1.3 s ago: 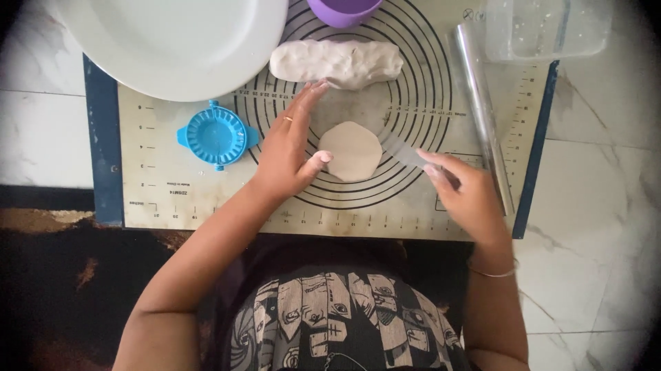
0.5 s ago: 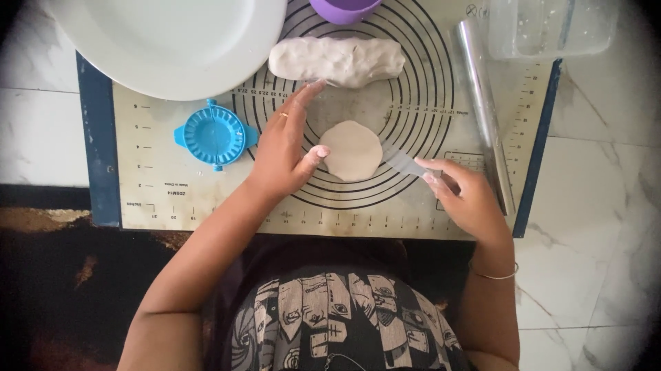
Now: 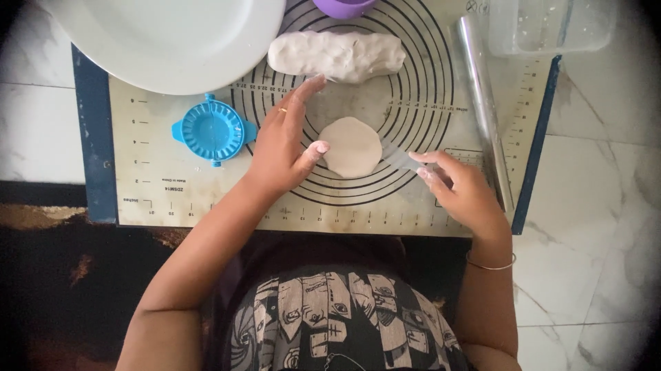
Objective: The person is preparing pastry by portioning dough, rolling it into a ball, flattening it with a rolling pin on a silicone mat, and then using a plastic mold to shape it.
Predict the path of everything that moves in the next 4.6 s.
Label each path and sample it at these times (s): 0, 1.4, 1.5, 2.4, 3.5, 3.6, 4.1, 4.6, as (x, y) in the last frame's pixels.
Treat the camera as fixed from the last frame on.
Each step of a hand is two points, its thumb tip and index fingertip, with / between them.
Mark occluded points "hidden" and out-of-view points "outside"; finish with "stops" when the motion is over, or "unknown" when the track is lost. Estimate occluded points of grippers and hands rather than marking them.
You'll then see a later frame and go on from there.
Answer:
clear plastic knife: (409, 164) (407, 161) (418, 154) (391, 190) (378, 184) (376, 185) (368, 186) (367, 182)
left hand: (326, 144)/(318, 76) (332, 150)/(319, 77) (331, 148)/(318, 77) (333, 142)/(317, 79) (324, 137)/(304, 73) (322, 133)/(304, 72) (292, 121)/(281, 63) (272, 156)/(277, 128)
right hand: (425, 173)/(415, 157) (420, 171)/(409, 152) (439, 171)/(428, 151) (402, 216)/(399, 189) (393, 199)/(391, 189) (390, 202)/(388, 188) (375, 197)/(379, 192) (378, 185)/(374, 188)

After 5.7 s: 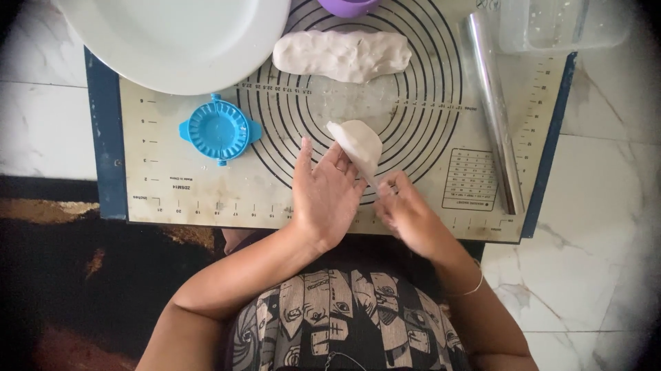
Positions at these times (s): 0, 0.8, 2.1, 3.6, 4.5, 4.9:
flat white dough disc: (357, 145) (353, 145) (346, 142) (421, 139) (424, 129) (438, 140)
clear plastic knife: (371, 180) (359, 179) (394, 122) hidden hidden hidden
blue plastic dumpling mold: (219, 130) (219, 130) (219, 130) (219, 130) (264, 132) (351, 124)
left hand: (298, 134)/(349, 130) (295, 140)/(356, 133) (335, 133)/(331, 136) (335, 118)/(347, 68) (305, 164)/(244, 98) (344, 108)/(342, 95)
right hand: (386, 182)/(376, 191) (377, 195)/(372, 197) (394, 127)/(387, 117) (429, 140)/(430, 111) (429, 135)/(433, 112) (446, 155)/(446, 122)

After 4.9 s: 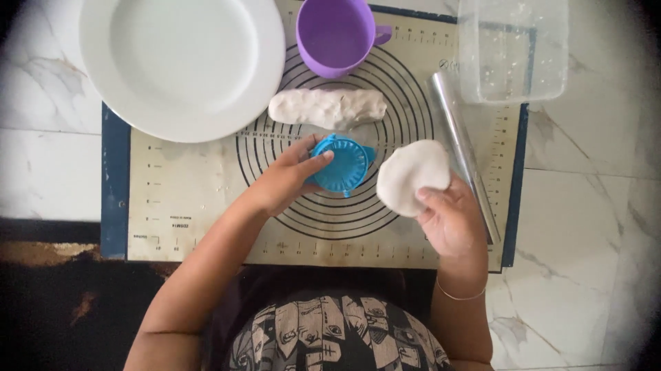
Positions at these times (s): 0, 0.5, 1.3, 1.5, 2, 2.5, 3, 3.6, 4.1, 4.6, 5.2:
flat white dough disc: (412, 177) (356, 190) (357, 185) (357, 187) (358, 185) (360, 164) (358, 167) (354, 162) (356, 157) (363, 150) (372, 156)
blue plastic dumpling mold: (340, 165) (345, 183) (350, 184) (350, 187) (352, 187) (351, 165) (355, 166) (350, 161) (353, 158) (355, 150) (369, 155)
left hand: (333, 152)/(331, 141) (327, 142)/(354, 158) (350, 184)/(353, 164) (349, 185)/(352, 167) (353, 187)/(351, 163) (349, 163)/(344, 138) (356, 167)/(348, 141) (350, 163)/(338, 137) (335, 148)/(341, 126) (310, 136)/(325, 110) (338, 162)/(337, 125)
right hand: (423, 190)/(421, 162) (361, 210)/(355, 171) (365, 201)/(366, 146) (368, 199)/(366, 149) (373, 181)/(387, 138) (363, 165)/(371, 137) (358, 167)/(364, 134) (357, 170)/(367, 134) (363, 164)/(375, 133) (386, 157)/(384, 128) (394, 158)/(401, 125)

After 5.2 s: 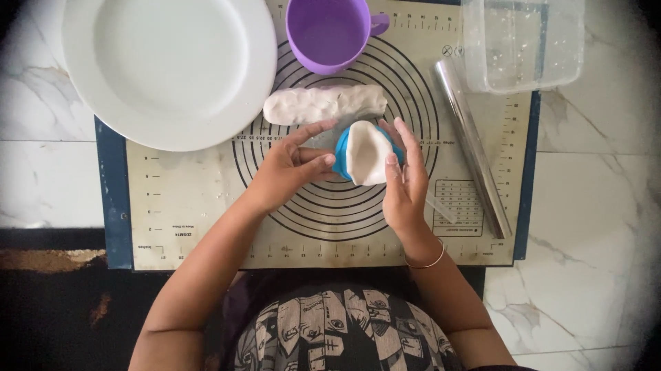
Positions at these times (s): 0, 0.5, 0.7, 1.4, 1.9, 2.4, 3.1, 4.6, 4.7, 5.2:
flat white dough disc: (368, 153) (370, 154) (367, 151) (347, 175) (348, 178) (349, 179) (349, 180) (338, 153) (334, 155) (335, 179)
blue plastic dumpling mold: (364, 153) (368, 154) (365, 151) (348, 175) (349, 177) (349, 178) (350, 179) (340, 164) (335, 164) (336, 186)
left hand: (333, 160)/(331, 122) (344, 166)/(342, 131) (344, 167)/(341, 137) (332, 200)/(352, 142) (334, 199)/(346, 155) (333, 196)/(343, 162) (335, 192)/(345, 163) (341, 174)/(341, 147) (340, 173)/(340, 151) (342, 194)/(341, 182)
right hand: (390, 154)/(396, 118) (372, 180)/(389, 124) (359, 188)/(384, 127) (360, 188)/(358, 133) (358, 197)/(360, 158) (356, 197)/(362, 169) (356, 194)/(362, 169) (338, 196)/(356, 155) (337, 192)/(358, 146) (340, 193)/(347, 159)

